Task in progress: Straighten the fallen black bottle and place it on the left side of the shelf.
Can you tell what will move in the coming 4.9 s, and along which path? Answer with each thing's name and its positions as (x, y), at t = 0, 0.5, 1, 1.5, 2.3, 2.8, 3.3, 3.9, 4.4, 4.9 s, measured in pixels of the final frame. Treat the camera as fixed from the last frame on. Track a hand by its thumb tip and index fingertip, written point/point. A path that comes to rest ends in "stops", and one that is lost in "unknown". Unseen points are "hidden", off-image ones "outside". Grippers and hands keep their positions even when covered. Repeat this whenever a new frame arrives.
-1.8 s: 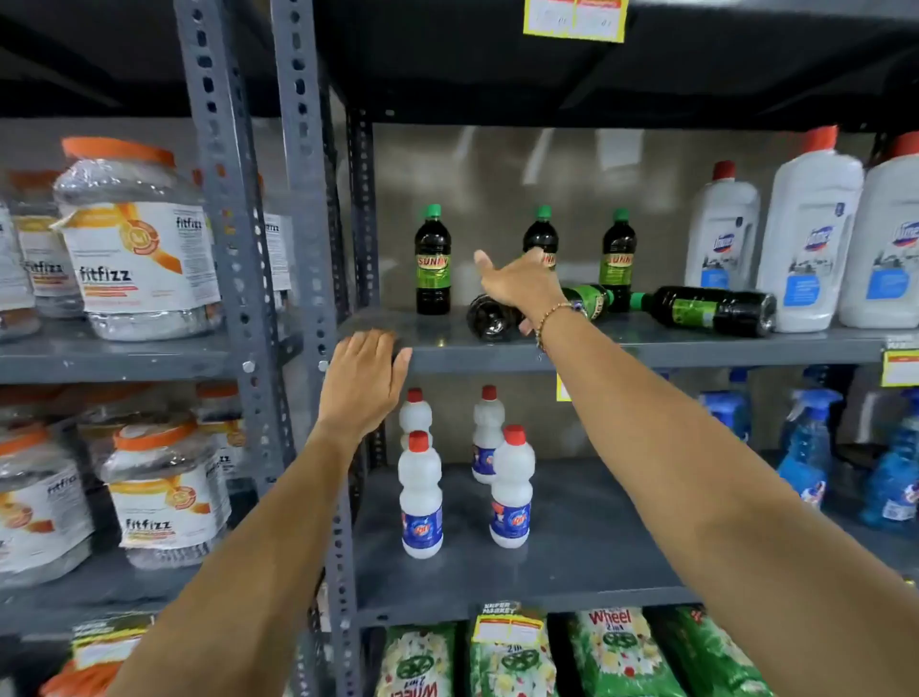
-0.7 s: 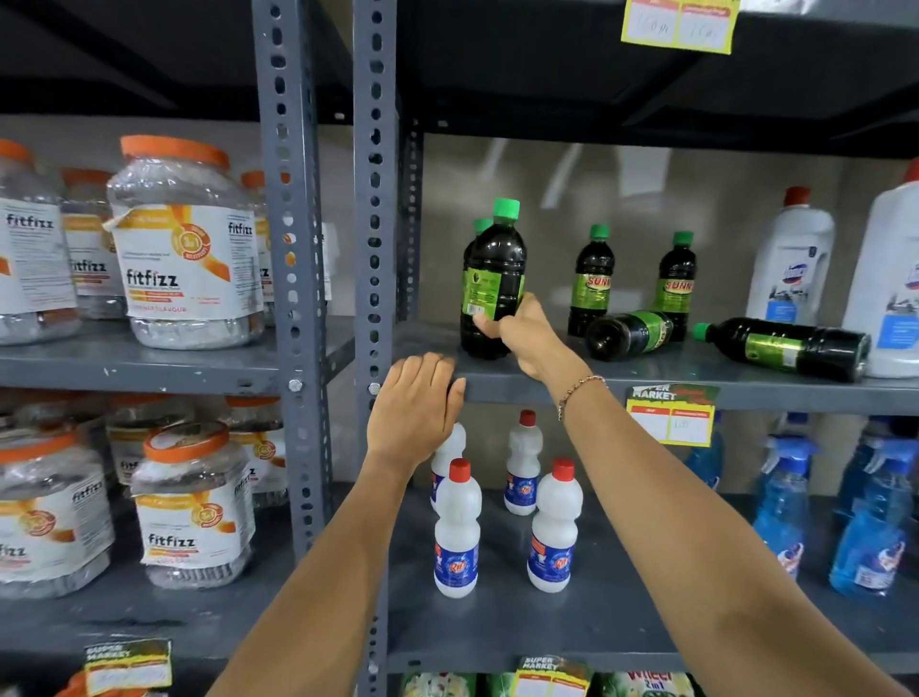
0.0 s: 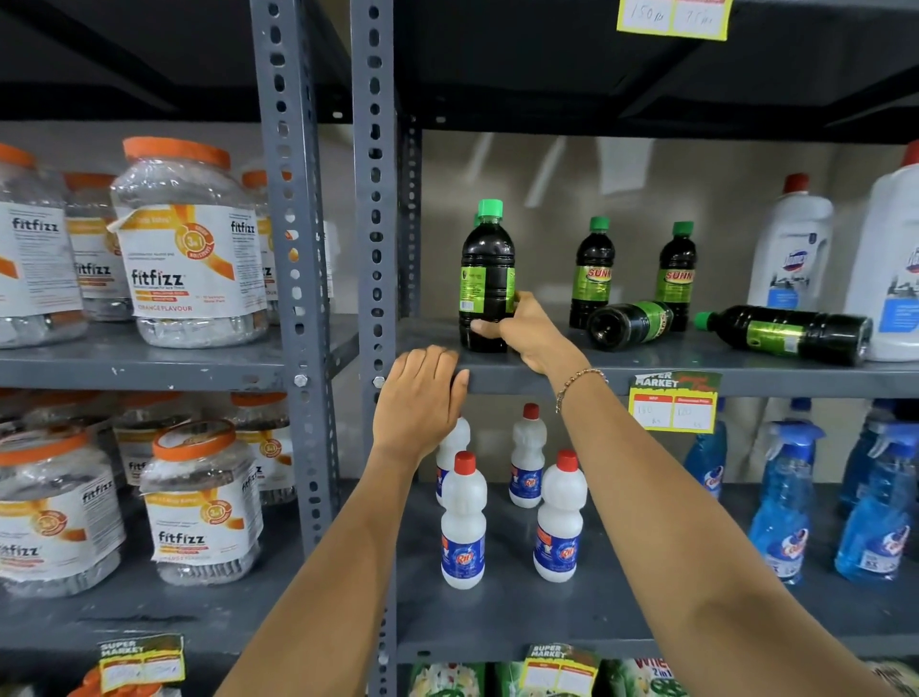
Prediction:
left hand: (461, 364)/(446, 360) (461, 364)/(445, 361) (461, 366)/(445, 363) (461, 363)/(445, 362) (459, 367)/(445, 366) (463, 364)/(448, 372) (488, 321)/(471, 308) (490, 329)/(469, 308) (495, 334)/(469, 312) (486, 307)/(459, 316)
right hand: (467, 332)/(492, 306) (455, 333)/(482, 315) (459, 339)/(487, 319) (467, 341)/(503, 314) (461, 343)/(509, 315) (462, 344)/(496, 322) (496, 335)/(500, 323) (507, 336)/(508, 322) (512, 341)/(509, 322) (551, 328)/(547, 330)

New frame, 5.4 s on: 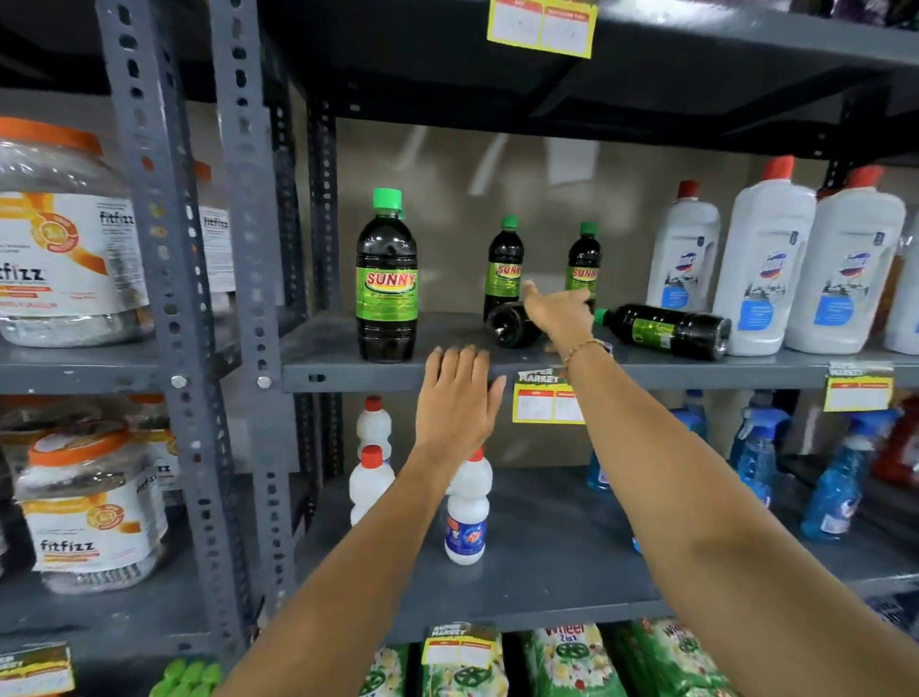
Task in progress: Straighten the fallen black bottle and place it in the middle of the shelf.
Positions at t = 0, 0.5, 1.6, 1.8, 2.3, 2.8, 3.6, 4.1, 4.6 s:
black Sunny bottle with green cap: (523, 322) (529, 321) (539, 279) (538, 281) (540, 280) (540, 281) (541, 279) (538, 277) (531, 278)
left hand: (496, 372)/(476, 358) (491, 373)/(468, 357) (489, 355)/(469, 365) stops
right hand: (525, 284)/(578, 301) (514, 292)/(540, 303) (517, 302)/(541, 281) (522, 317)/(543, 299) (523, 331)/(541, 302) (522, 338)/(542, 310) (517, 334)/(539, 310) (507, 337)/(527, 316) (516, 332)/(534, 311)

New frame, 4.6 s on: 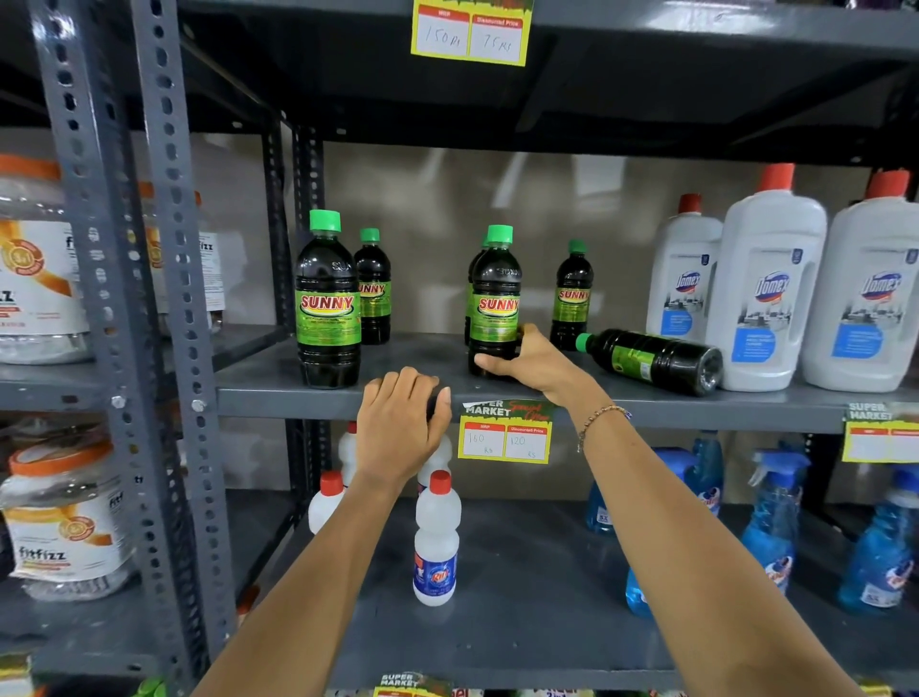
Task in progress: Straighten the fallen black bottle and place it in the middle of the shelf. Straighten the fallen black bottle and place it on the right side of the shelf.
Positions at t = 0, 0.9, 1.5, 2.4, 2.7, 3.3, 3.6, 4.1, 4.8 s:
black Sunny bottle with green cap: (649, 361) (649, 361) (649, 361) (649, 361) (649, 361) (649, 361) (645, 361) (643, 361) (617, 310)
left hand: (440, 389)/(425, 390) (490, 354)/(469, 337) (495, 368)/(479, 337) (497, 374)/(478, 336) (494, 372)/(474, 335) (512, 351)/(500, 366) (612, 392)/(595, 382) (606, 399)/(584, 394) (606, 401)/(585, 393)
right hand: (475, 361)/(504, 339) (496, 362)/(509, 337) (501, 362)/(506, 340) (509, 370)/(508, 345) (507, 371)/(508, 346) (563, 354)/(560, 347) (636, 323)/(653, 328) (621, 364)/(652, 344) (594, 334)/(620, 319)

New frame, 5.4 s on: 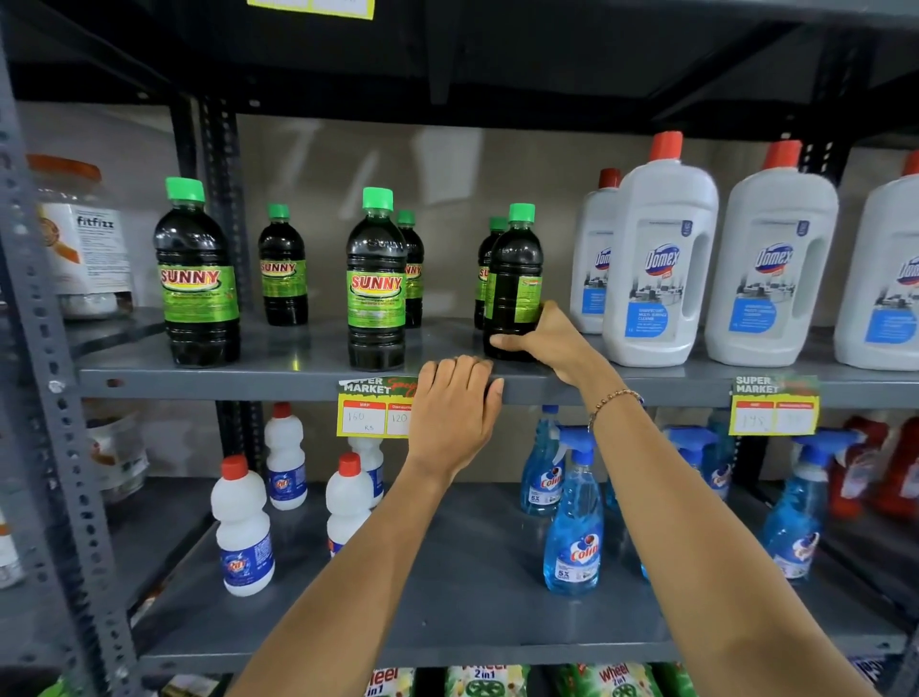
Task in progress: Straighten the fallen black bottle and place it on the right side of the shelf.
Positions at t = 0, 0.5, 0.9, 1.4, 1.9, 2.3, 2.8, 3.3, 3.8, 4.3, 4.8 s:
left hand: (491, 376)/(478, 367) (491, 377)/(478, 368) (491, 377)/(479, 367) (491, 377)/(479, 366) (492, 378)/(479, 366) (495, 370)/(481, 375) (507, 334)/(485, 315) (505, 341)/(492, 321) (506, 350)/(490, 327) (505, 350)/(490, 326) (484, 331)/(469, 318)
right hand: (489, 349)/(511, 318) (487, 350)/(523, 314) (484, 353)/(512, 324) (487, 349)/(529, 313) (490, 342)/(540, 300) (489, 342)/(533, 302) (521, 329)/(519, 325) (520, 330)/(518, 325) (527, 335)/(526, 331) (529, 336)/(529, 331) (536, 306)/(540, 305)

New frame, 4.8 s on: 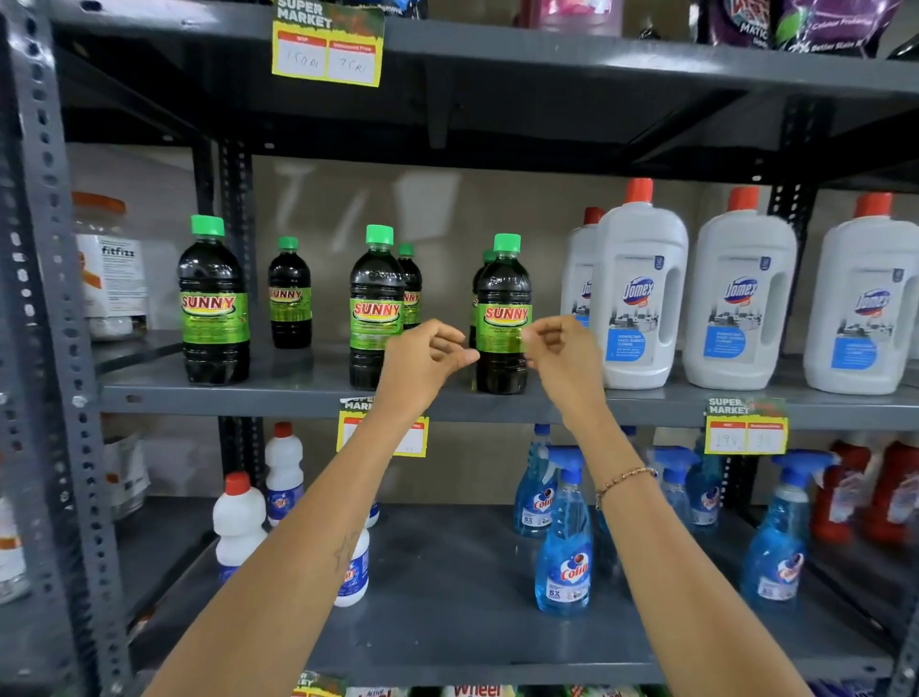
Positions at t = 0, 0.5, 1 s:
left hand: (476, 354)/(462, 342) (373, 354)/(361, 345) (380, 359)/(370, 346)
right hand: (523, 332)/(527, 330) (385, 366)/(392, 346) (390, 371)/(403, 349)

